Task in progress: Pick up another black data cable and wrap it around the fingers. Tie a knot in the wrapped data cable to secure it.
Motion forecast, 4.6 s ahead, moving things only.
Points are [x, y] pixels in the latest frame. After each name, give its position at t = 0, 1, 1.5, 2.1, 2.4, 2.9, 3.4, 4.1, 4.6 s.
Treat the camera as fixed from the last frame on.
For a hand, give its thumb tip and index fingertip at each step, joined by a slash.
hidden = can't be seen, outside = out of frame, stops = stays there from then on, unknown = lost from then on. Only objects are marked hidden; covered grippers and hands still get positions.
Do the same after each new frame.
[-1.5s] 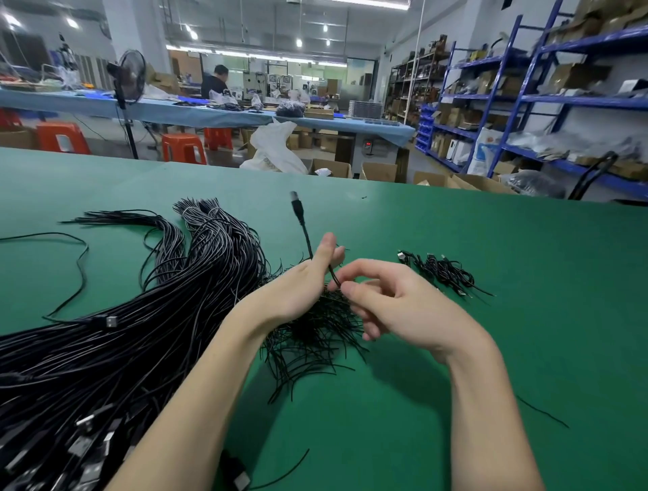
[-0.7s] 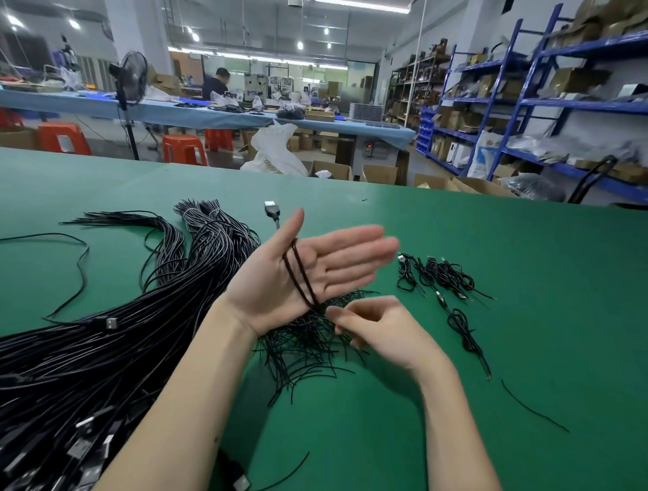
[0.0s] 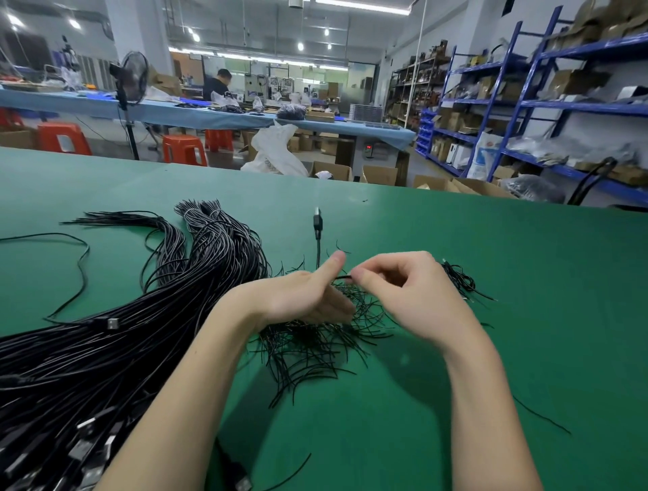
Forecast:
black USB data cable: [326, 280] [314, 279] [315, 308] [324, 283] [331, 289] [339, 294] [367, 309] [353, 322] [359, 319]
left hand: [347, 253]/[360, 312] [319, 216]/[383, 246] [358, 265]/[385, 337] [334, 242]/[369, 272] [344, 248]/[378, 280] [350, 254]/[348, 289] [382, 321]/[367, 334] [389, 315]/[365, 339] [386, 311]/[365, 334]
right hand: [352, 270]/[350, 286] [327, 313]/[339, 341] [345, 302]/[352, 329] [340, 286]/[335, 292] [333, 299]/[335, 308] [345, 313]/[357, 339] [340, 289]/[345, 304] [355, 288]/[360, 307] [354, 292]/[356, 304]

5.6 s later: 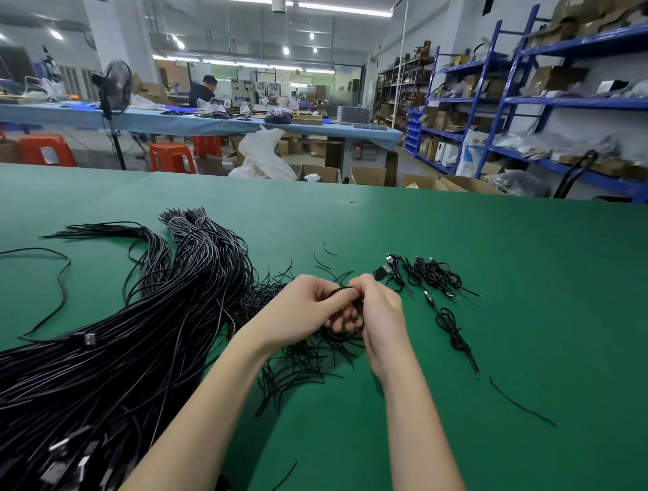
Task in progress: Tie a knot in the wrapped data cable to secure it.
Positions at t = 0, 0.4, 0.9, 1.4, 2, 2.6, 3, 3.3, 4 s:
black USB data cable: [346, 309] [338, 320] [333, 328] [346, 312] [354, 311] [360, 313] [348, 322] [342, 329] [342, 331]
left hand: [356, 291]/[349, 323] [337, 294]/[346, 314] [339, 303]/[338, 326] [364, 339]/[347, 269] [336, 316]/[335, 298] [350, 321]/[351, 302] [334, 321]/[339, 319] [325, 323]/[331, 313] [334, 326]/[337, 320]
right hand: [351, 287]/[348, 298] [353, 292]/[365, 320] [340, 312]/[339, 310] [346, 299]/[350, 299] [353, 296]/[349, 308] [382, 309]/[369, 302] [344, 326]/[348, 319] [339, 345]/[341, 334] [343, 337]/[350, 352]

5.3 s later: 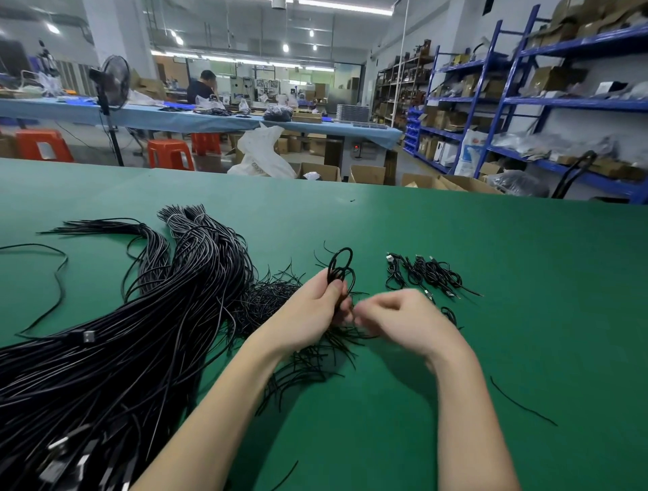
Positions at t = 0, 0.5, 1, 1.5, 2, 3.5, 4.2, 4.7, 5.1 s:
black USB data cable: [337, 286] [345, 310] [347, 322] [346, 317] [342, 315] [348, 318] [346, 304] [364, 304] [369, 303]
left hand: [341, 279]/[346, 293] [365, 300]/[364, 323] [355, 328]/[360, 333] [342, 318]/[337, 329] [332, 310]/[337, 315] [344, 309]/[342, 314] [343, 281]/[342, 297] [366, 291]/[368, 312] [378, 298]/[378, 298]
right hand: [354, 304]/[355, 324] [366, 295]/[350, 292] [361, 292]/[357, 289] [373, 274]/[361, 286] [344, 303]/[344, 296] [353, 317]/[341, 304] [356, 273]/[350, 291] [345, 266]/[338, 284] [366, 260]/[346, 284]

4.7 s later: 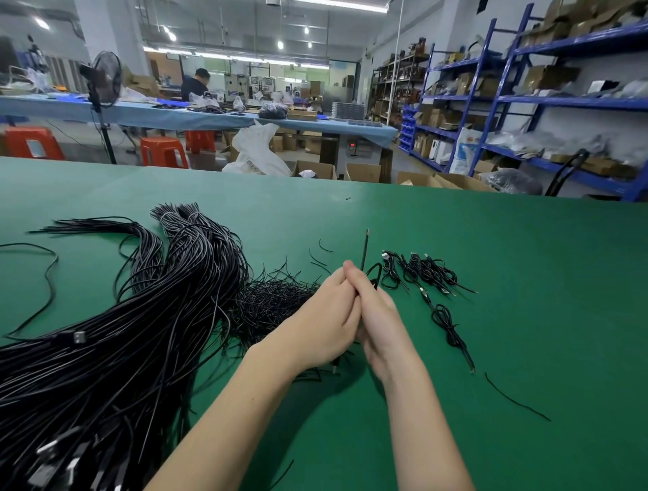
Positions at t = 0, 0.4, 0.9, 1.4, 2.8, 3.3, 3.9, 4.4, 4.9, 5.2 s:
black USB data cable: [359, 302] [364, 300] [366, 306] [361, 313] [349, 311] [303, 290] [303, 292] [321, 290] [333, 292] [337, 295]
black twist tie: hidden hidden hidden hidden hidden hidden [349, 295] [341, 293] [330, 287] [335, 290]
left hand: [361, 289]/[363, 310] [374, 296]/[373, 296] [370, 271]/[357, 295] [375, 283]/[379, 306] [356, 296]/[355, 313] [299, 276]/[305, 290] [298, 276]/[303, 291] [317, 279]/[321, 300] [328, 285]/[330, 308] [336, 290]/[331, 313]
right hand: [340, 264]/[334, 282] [361, 258]/[341, 282] [373, 265]/[347, 281] [368, 256]/[345, 287] [350, 263]/[319, 276] [315, 327]/[317, 317] [349, 298]/[347, 300] [354, 296]/[354, 295] [339, 301]/[336, 297] [344, 304]/[341, 294]

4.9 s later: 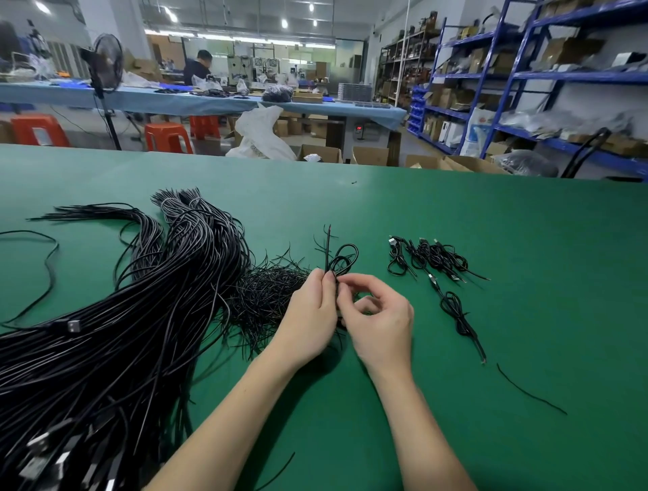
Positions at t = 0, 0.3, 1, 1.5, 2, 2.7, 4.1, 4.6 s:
black USB data cable: [336, 279] [340, 282] [343, 281] [335, 279] [333, 286] [338, 290] [355, 296] [350, 295]
black twist tie: [333, 274] [338, 277] [340, 275] [329, 281] [325, 291] [332, 294] [354, 283] [348, 286]
left hand: [331, 272]/[333, 296] [339, 277]/[334, 301] [339, 276]/[342, 302] [320, 255]/[323, 293] [317, 255]/[347, 294] [342, 265]/[335, 307] [363, 293]/[370, 288] [355, 297]/[340, 309]
right hand: [343, 289]/[339, 284] [347, 292]/[344, 281] [346, 287]/[340, 278] [332, 289]/[335, 281] [332, 304]/[334, 279] [334, 304]/[347, 285] [358, 286]/[350, 284] [351, 291]/[349, 289]

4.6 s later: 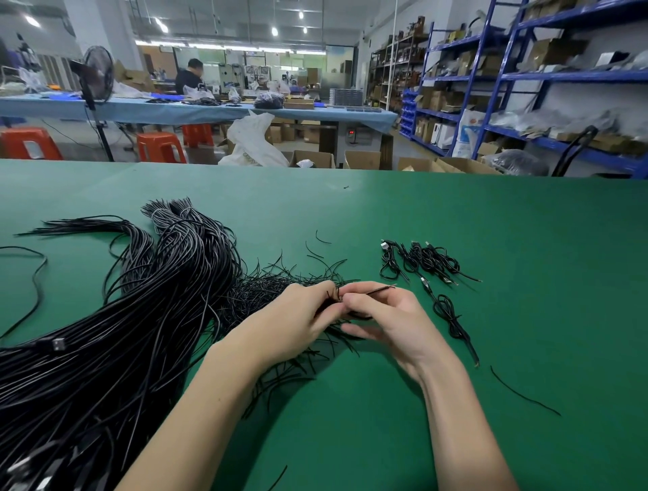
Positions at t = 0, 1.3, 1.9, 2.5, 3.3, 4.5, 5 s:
black USB data cable: [340, 302] [346, 286] [344, 288] [337, 289] [333, 283] [321, 277] [318, 280]
black twist tie: [338, 294] [345, 278] [342, 280] [335, 277] [344, 277] [333, 274] [330, 276]
left hand: [345, 304]/[331, 317] [343, 284]/[339, 275] [341, 286]/[339, 284] [334, 288]/[337, 279] [339, 284]/[346, 274] [322, 284]/[322, 279] [323, 284]/[325, 280]
right hand: [341, 298]/[339, 296] [348, 281]/[348, 273] [345, 279]/[346, 273] [341, 282]/[342, 277] [343, 283]/[346, 283] [334, 272]/[331, 286] [336, 280]/[335, 285]

